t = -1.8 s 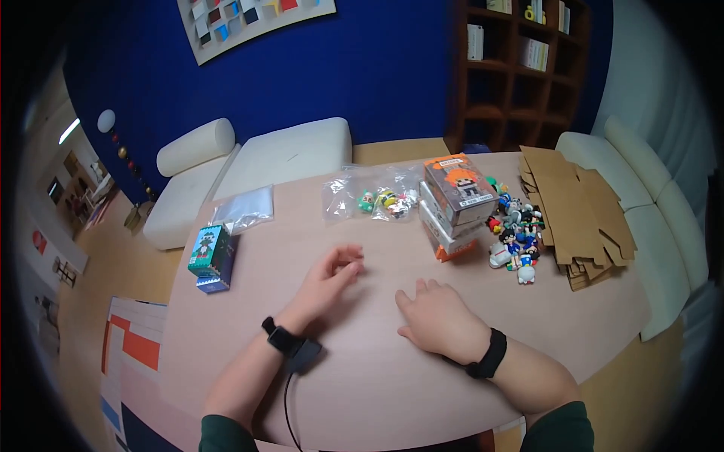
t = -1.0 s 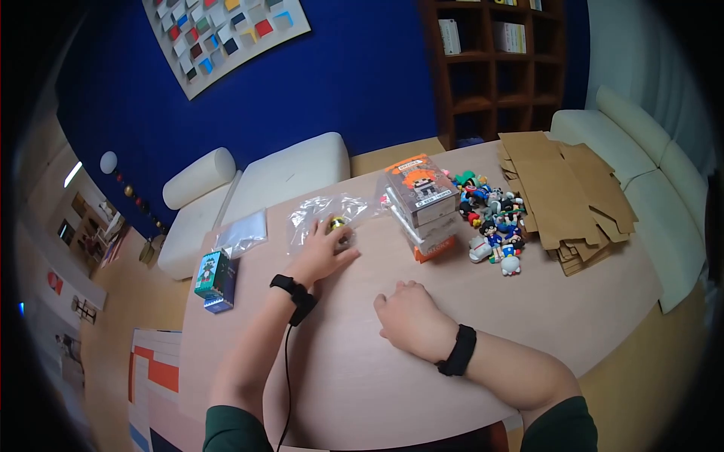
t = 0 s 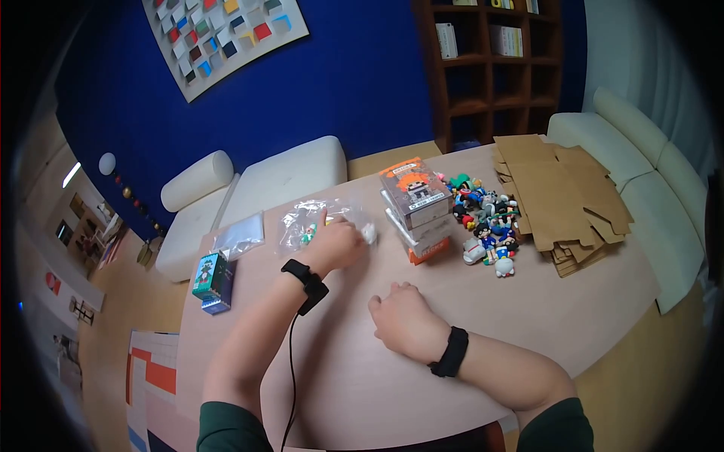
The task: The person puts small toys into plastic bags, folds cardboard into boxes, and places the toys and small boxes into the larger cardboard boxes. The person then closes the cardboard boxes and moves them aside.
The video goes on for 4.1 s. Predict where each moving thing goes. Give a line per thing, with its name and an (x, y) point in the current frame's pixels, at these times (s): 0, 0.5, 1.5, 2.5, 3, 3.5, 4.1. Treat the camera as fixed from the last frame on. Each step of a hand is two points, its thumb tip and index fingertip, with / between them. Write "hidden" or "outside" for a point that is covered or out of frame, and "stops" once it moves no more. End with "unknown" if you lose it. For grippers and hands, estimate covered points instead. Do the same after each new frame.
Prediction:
green printed toy box: (209, 276) (213, 266) (297, 257) (330, 292) (330, 294) (326, 296) (334, 285)
left hand: (358, 241)/(354, 245) (225, 264)/(214, 244) (311, 293)/(266, 244) (296, 285)/(305, 273) (308, 288)/(312, 276) (308, 288)/(321, 266) (344, 316)/(321, 268)
right hand: (383, 330)/(387, 305) (385, 327)/(384, 302) (378, 339)/(375, 302) (350, 304)/(327, 274) (337, 296)/(339, 269) (330, 328)/(327, 322) (346, 300)/(339, 282)

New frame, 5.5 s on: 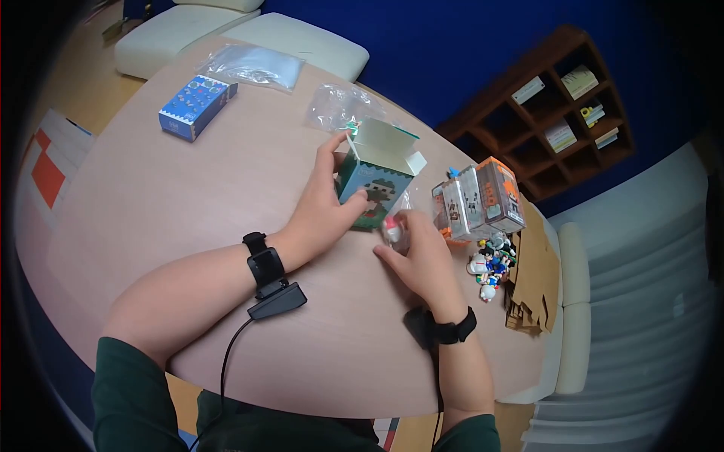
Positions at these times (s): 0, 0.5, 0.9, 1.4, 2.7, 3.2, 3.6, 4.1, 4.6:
green printed toy box: (373, 181) (377, 185) (380, 188) (379, 188) (413, 233) (414, 248) (415, 247) (405, 231) (346, 138)
white and pink toy in clear bag: (395, 228) (403, 241) (409, 240) (413, 241) (431, 294) (432, 246) (418, 263) hidden hidden
left hand: (362, 194)/(348, 130) (365, 195)/(354, 137) (365, 196)/(355, 143) (366, 198)/(356, 148) (391, 255)/(399, 203) (392, 273)/(406, 224) (392, 273)/(406, 223) (383, 248)/(388, 201) (340, 165)/(328, 136)
right hand: (381, 247)/(401, 222) (415, 246)/(415, 234) (406, 259)/(415, 238) (416, 249)/(419, 233) (459, 322)/(453, 284) (464, 259)/(467, 243) (431, 281)/(440, 263) (442, 270)/(453, 253) (393, 259)/(394, 242)

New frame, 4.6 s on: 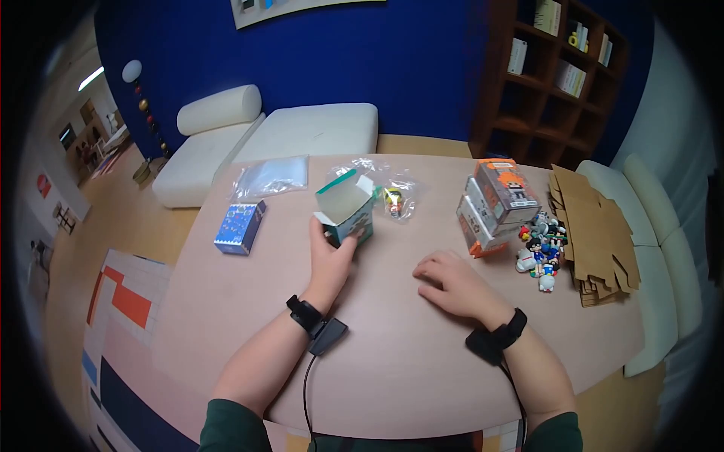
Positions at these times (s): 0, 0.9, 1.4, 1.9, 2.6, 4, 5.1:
yellow toy in clear bag: (394, 200) (412, 254) (431, 260) (429, 264) (419, 279) (428, 273) (423, 271)
left hand: (353, 234)/(336, 215) (355, 237)/(335, 211) (332, 223)/(291, 197) (412, 269)/(397, 237) (405, 269)/(412, 272) (417, 290)/(421, 257) (408, 276)/(408, 262)
right hand: (424, 291)/(421, 276) (416, 283)/(422, 251) (428, 275)/(436, 255) (429, 261)/(417, 253) (423, 265)/(415, 261) (437, 259)/(431, 258) (430, 259)/(418, 264)

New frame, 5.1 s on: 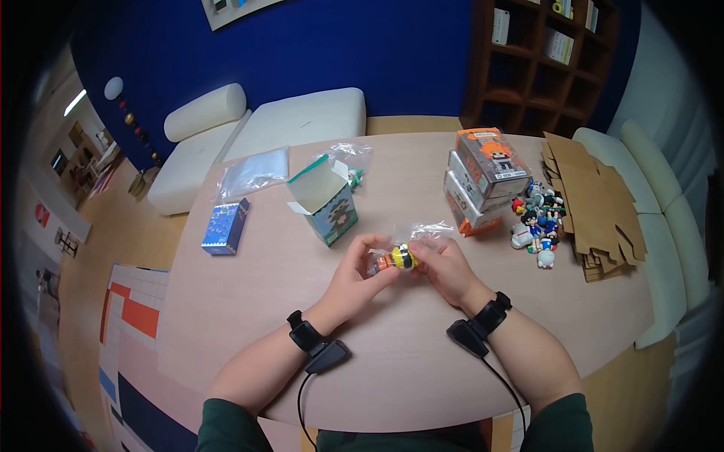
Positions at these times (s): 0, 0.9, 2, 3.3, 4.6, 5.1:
green printed toy box: (326, 202) (326, 202) (326, 202) (401, 252) (391, 250) (392, 256)
yellow toy in clear bag: (400, 258) (383, 263) (397, 256) hidden (389, 255) hidden
left hand: (389, 263)/(389, 247) (367, 242)/(366, 243) (321, 213)/(250, 186) (394, 289)/(392, 255) (382, 277)/(372, 244) (381, 275)/(368, 231)
right hand: (412, 242)/(401, 248) (398, 269)/(389, 256) (393, 277)/(403, 260) (393, 301)/(385, 269) (411, 241)/(406, 196) (398, 255)/(400, 237)

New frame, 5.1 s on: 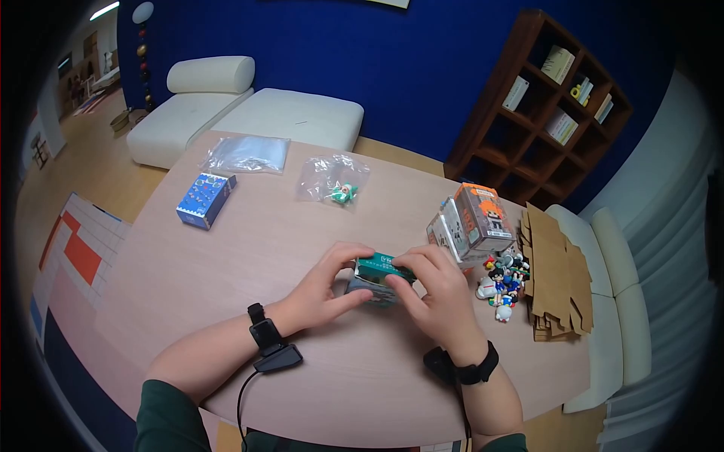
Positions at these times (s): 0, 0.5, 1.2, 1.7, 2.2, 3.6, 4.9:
green printed toy box: (381, 278) (378, 276) (367, 264) (375, 250) (387, 274) (383, 268) (416, 237)
left hand: (366, 293)/(367, 250) (369, 295)/(376, 274) (354, 260)/(346, 233) (358, 268)/(335, 230) (373, 309)/(368, 279) (343, 276)/(374, 258) (211, 216)/(196, 198)
right hand: (394, 280)/(400, 263) (388, 293)/(392, 267) (364, 310)/(372, 255) (376, 297)/(397, 246) (371, 312)/(396, 250) (377, 291)/(407, 249) (389, 280)/(410, 242)

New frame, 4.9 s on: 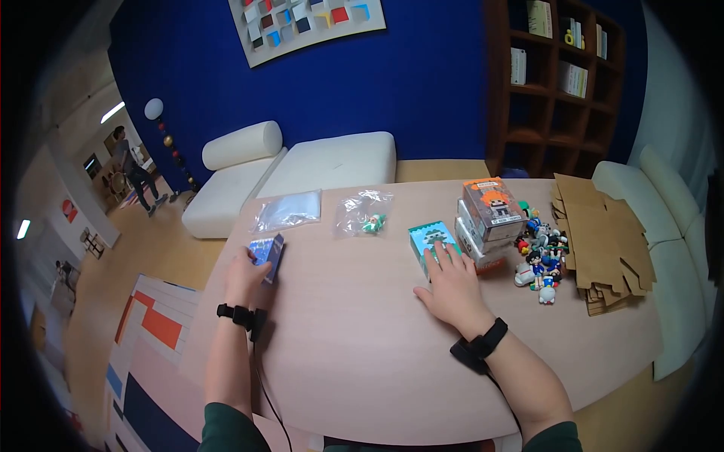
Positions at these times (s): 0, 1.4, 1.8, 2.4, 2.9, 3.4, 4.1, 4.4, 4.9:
blue printed toy box: (265, 258) (384, 281) (378, 278) (380, 280) (382, 279) (385, 285) (387, 287) (388, 288) (396, 287)
empty clear plastic bag: hidden hidden hidden (348, 217) (348, 217) (348, 217) (341, 215) (337, 221) (320, 234)
left hand: (265, 269)/(251, 258) (385, 292)/(375, 256) (384, 291)/(366, 261) (375, 281)/(360, 274) (377, 283)/(373, 247) (334, 234)/(337, 226) (353, 244)/(341, 231) (340, 239)/(331, 221) (371, 241)/(368, 225)
right hand: (419, 289)/(429, 250) (405, 279)/(410, 246) (400, 288)/(416, 248) (408, 281)/(410, 256) (408, 286)/(411, 248) (396, 307)/(419, 254) unknown

